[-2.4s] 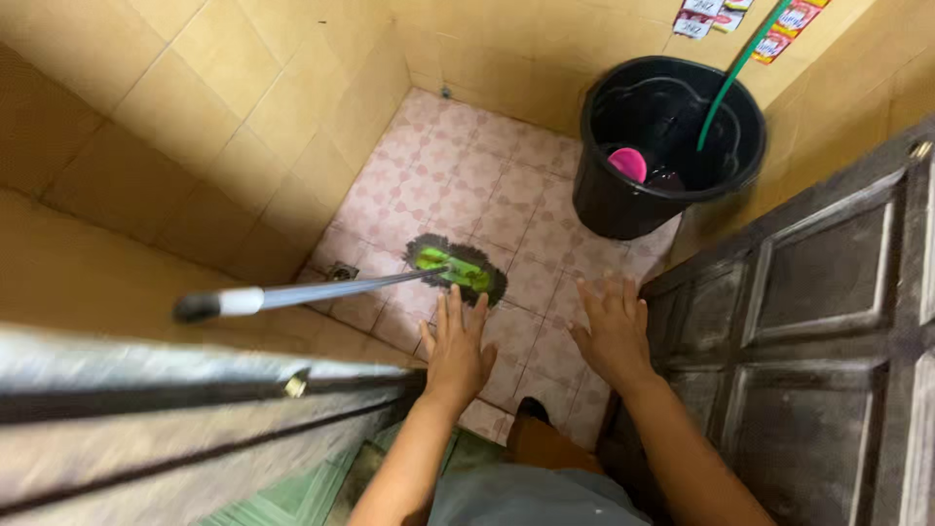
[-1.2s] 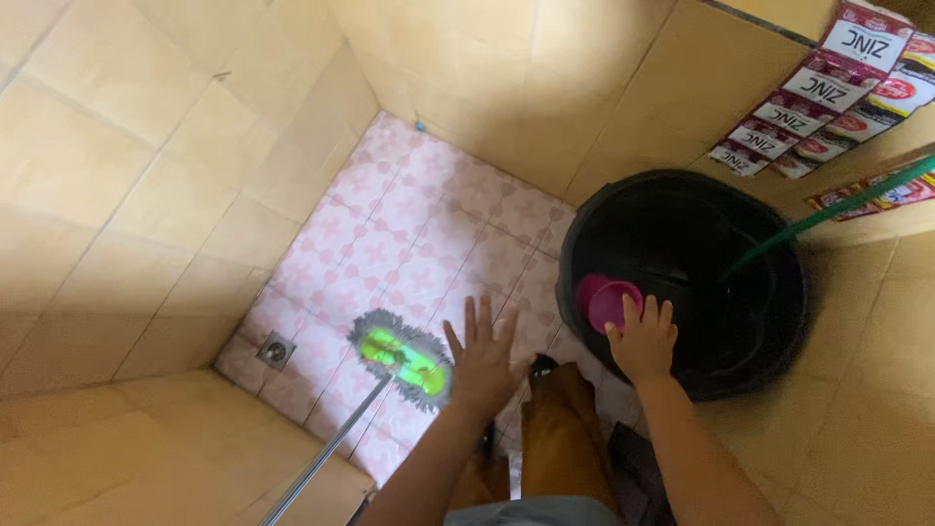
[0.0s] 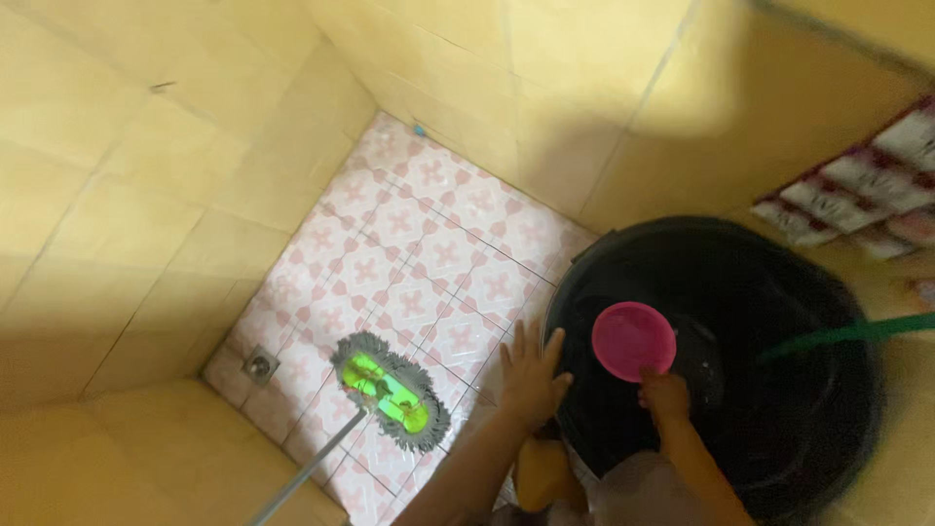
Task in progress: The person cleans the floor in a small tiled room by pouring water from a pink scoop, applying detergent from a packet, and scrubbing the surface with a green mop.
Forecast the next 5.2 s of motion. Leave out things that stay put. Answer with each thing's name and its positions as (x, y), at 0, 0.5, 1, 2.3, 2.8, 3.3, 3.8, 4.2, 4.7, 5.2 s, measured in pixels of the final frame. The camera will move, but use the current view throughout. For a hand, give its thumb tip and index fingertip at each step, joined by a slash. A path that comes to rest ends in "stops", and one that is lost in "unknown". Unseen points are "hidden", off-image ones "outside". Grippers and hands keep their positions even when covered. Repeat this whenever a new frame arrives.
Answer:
pink plastic scoop: (634, 342) (523, 326) (283, 311) (349, 202) (434, 272) (585, 298) (649, 316) (685, 330) stops
left hand: (572, 378)/(559, 328) (452, 346)/(459, 341) (311, 368)/(293, 359) (353, 261)/(336, 245) (428, 337)/(422, 321) (449, 368)/(428, 341) (494, 327)/(460, 271) (497, 154)/(447, 85) (460, 149)/(406, 119) (393, 258)/(427, 237)
right hand: (641, 368)/(640, 384) (541, 430)/(548, 420) (266, 424)/(283, 408) (369, 360)/(368, 341) (444, 382)/(454, 370) (598, 363)/(599, 380) (663, 304)/(676, 284) (579, 12)/outside outside (413, 202)/(401, 169)

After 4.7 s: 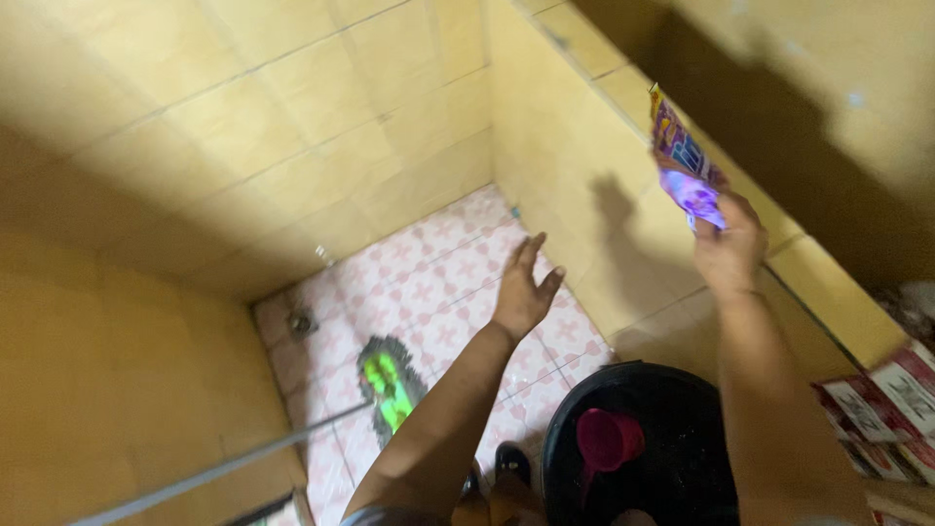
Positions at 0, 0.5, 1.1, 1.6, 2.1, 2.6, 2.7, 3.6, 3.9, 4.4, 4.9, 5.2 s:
purple detergent packet: (687, 164) (391, 346) (308, 338) (354, 322) (396, 309) (463, 305) (479, 306) (512, 275) (439, 259) (532, 264) (801, 214) (858, 177)
left hand: (563, 270)/(542, 232) (487, 305)/(506, 302) (452, 297)/(470, 296) (473, 295)/(482, 292) (482, 279)/(499, 281) (522, 288)/(532, 292) (526, 290)/(540, 290) (532, 286)/(523, 271) (459, 267)/(439, 236) (503, 284)/(495, 256) (706, 229)/(669, 187) (788, 187)/(773, 189)
right hand: (696, 216)/(701, 192) (534, 294)/(533, 269) (476, 253)/(487, 243) (480, 233)/(488, 219) (484, 249)/(499, 235) (541, 246)/(542, 235) (554, 247)/(552, 236) (584, 232)/(592, 211) (534, 249)/(542, 219) (574, 257)/(572, 236) (821, 225)/(810, 223) (822, 208)/(818, 217)

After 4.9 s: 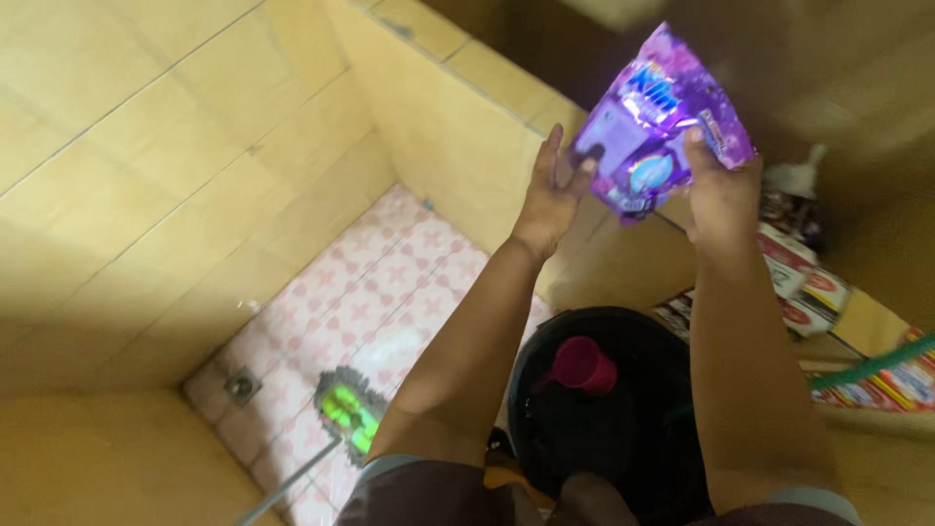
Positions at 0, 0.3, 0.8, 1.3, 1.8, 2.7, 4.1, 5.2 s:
purple detergent packet: (660, 129) (702, 86) (690, 152) (687, 157) hidden hidden hidden hidden
green mop with metal handle: (352, 415) (352, 415) (352, 415) (352, 415) (352, 415) (139, 374) (323, 282) (270, 308)
left hand: (595, 163)/(559, 129) (651, 106)/(652, 111) (628, 158)/(632, 143) (574, 203)/(564, 170) (256, 335)/(239, 313) outside (205, 499)/(211, 507) (169, 516)/(176, 515)
right hand: (693, 137)/(687, 137) (696, 121)/(696, 130) (697, 208)/(711, 171) (639, 205)/(689, 162) (307, 351)/(292, 313) (66, 429)/(79, 415) (299, 384)/(317, 380) (293, 387)/(306, 374)

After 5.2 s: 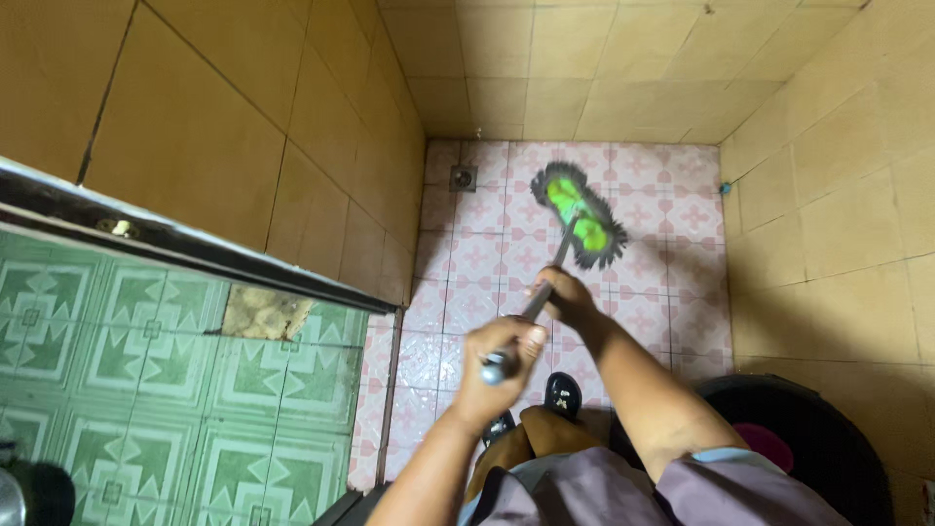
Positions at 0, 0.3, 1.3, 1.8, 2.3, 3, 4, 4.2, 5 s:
green mop with metal handle: (577, 213) (588, 283) (637, 243) (679, 261) (700, 186) (690, 225) (680, 225) (696, 195) (705, 207)
left hand: (544, 336)/(536, 339) (528, 328)/(518, 329) (598, 272)/(584, 290) (737, 242)/(697, 261) (702, 253)/(681, 272) (746, 307)/(711, 326) (700, 297)/(675, 313) (702, 263)/(681, 282) (713, 278)/(698, 294)
right hand: (531, 291)/(543, 286) (516, 304)/(538, 317) (568, 272)/(583, 275) (635, 253)/(649, 256) (632, 248)/(647, 248) (639, 269)/(650, 283) (631, 273)/(640, 281) (637, 257)/(651, 256) (641, 262)/(660, 271)

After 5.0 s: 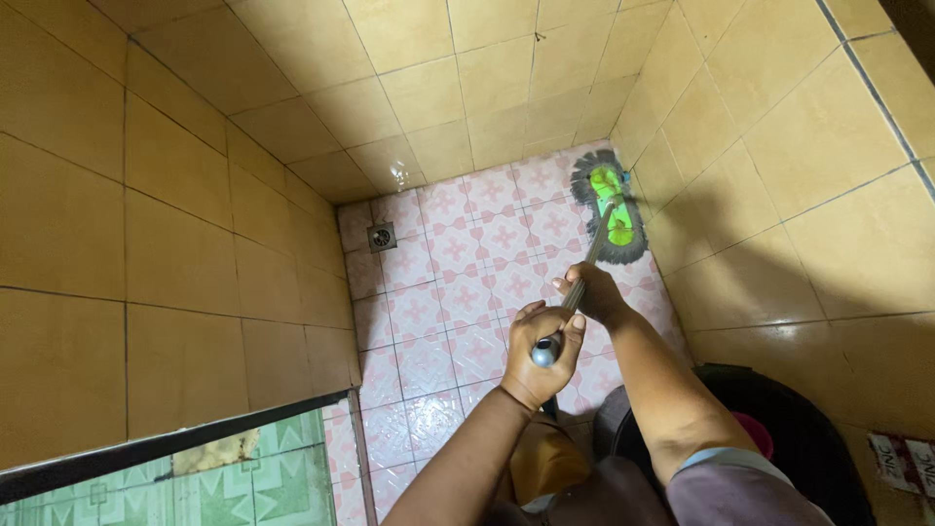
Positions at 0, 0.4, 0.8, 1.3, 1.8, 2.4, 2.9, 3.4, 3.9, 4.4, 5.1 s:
green mop with metal handle: (611, 206) (584, 314) (602, 266) (631, 173) (693, 287) (569, 214) (446, 247) (426, 226) (372, 242) (357, 300) (366, 190)
left hand: (580, 317)/(572, 335) (535, 440)/(513, 464) (583, 379)/(563, 403) (619, 283)/(603, 302) (632, 311)/(625, 337) (504, 379)/(500, 383) (450, 418)/(454, 436) (414, 453)/(431, 461) (427, 441)/(440, 448) (333, 517)/outside (314, 359)/(343, 378)
right hand: (553, 282)/(573, 286) (520, 361)/(538, 368) (543, 317)/(559, 321) (567, 264)/(583, 267) (587, 301)/(606, 311) (509, 317)/(519, 316) (467, 354)/(465, 346) (460, 351)/(451, 358) (445, 349)/(442, 349) (409, 397)/(410, 393) (391, 288)/(410, 276)

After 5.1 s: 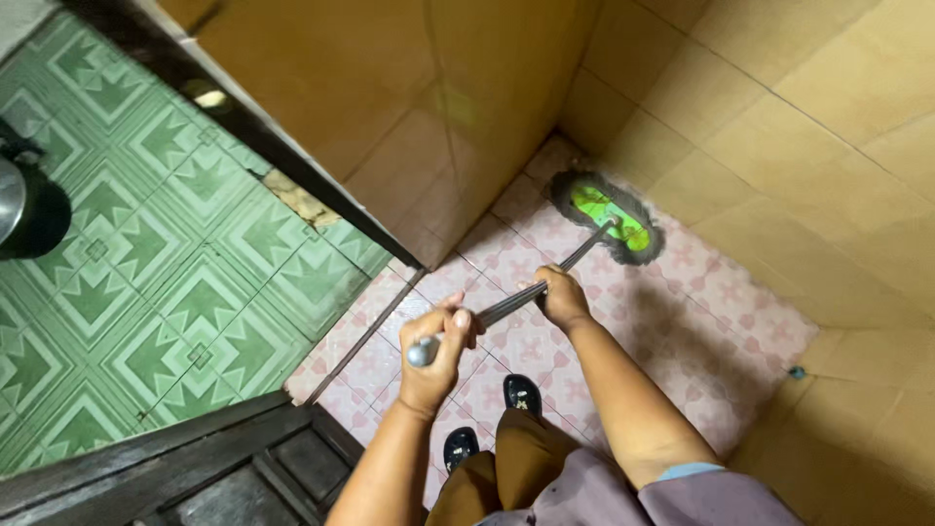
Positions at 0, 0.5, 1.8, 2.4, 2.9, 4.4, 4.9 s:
green mop with metal handle: (608, 216) (734, 276) (527, 253) (474, 304) (514, 272) (563, 261) (551, 245)
left hand: (463, 313)/(463, 346) (596, 321)/(589, 336) (402, 405)/(403, 424) (294, 465)/(310, 467) (381, 404)/(392, 419) (466, 411)/(451, 440) (477, 393)/(473, 418)
right hand: (522, 285)/(542, 291) (615, 310)/(634, 317) (475, 319)/(470, 313) (403, 392)/(396, 377) (452, 340)/(443, 343) (491, 326)/(486, 339) (493, 320)/(493, 328)

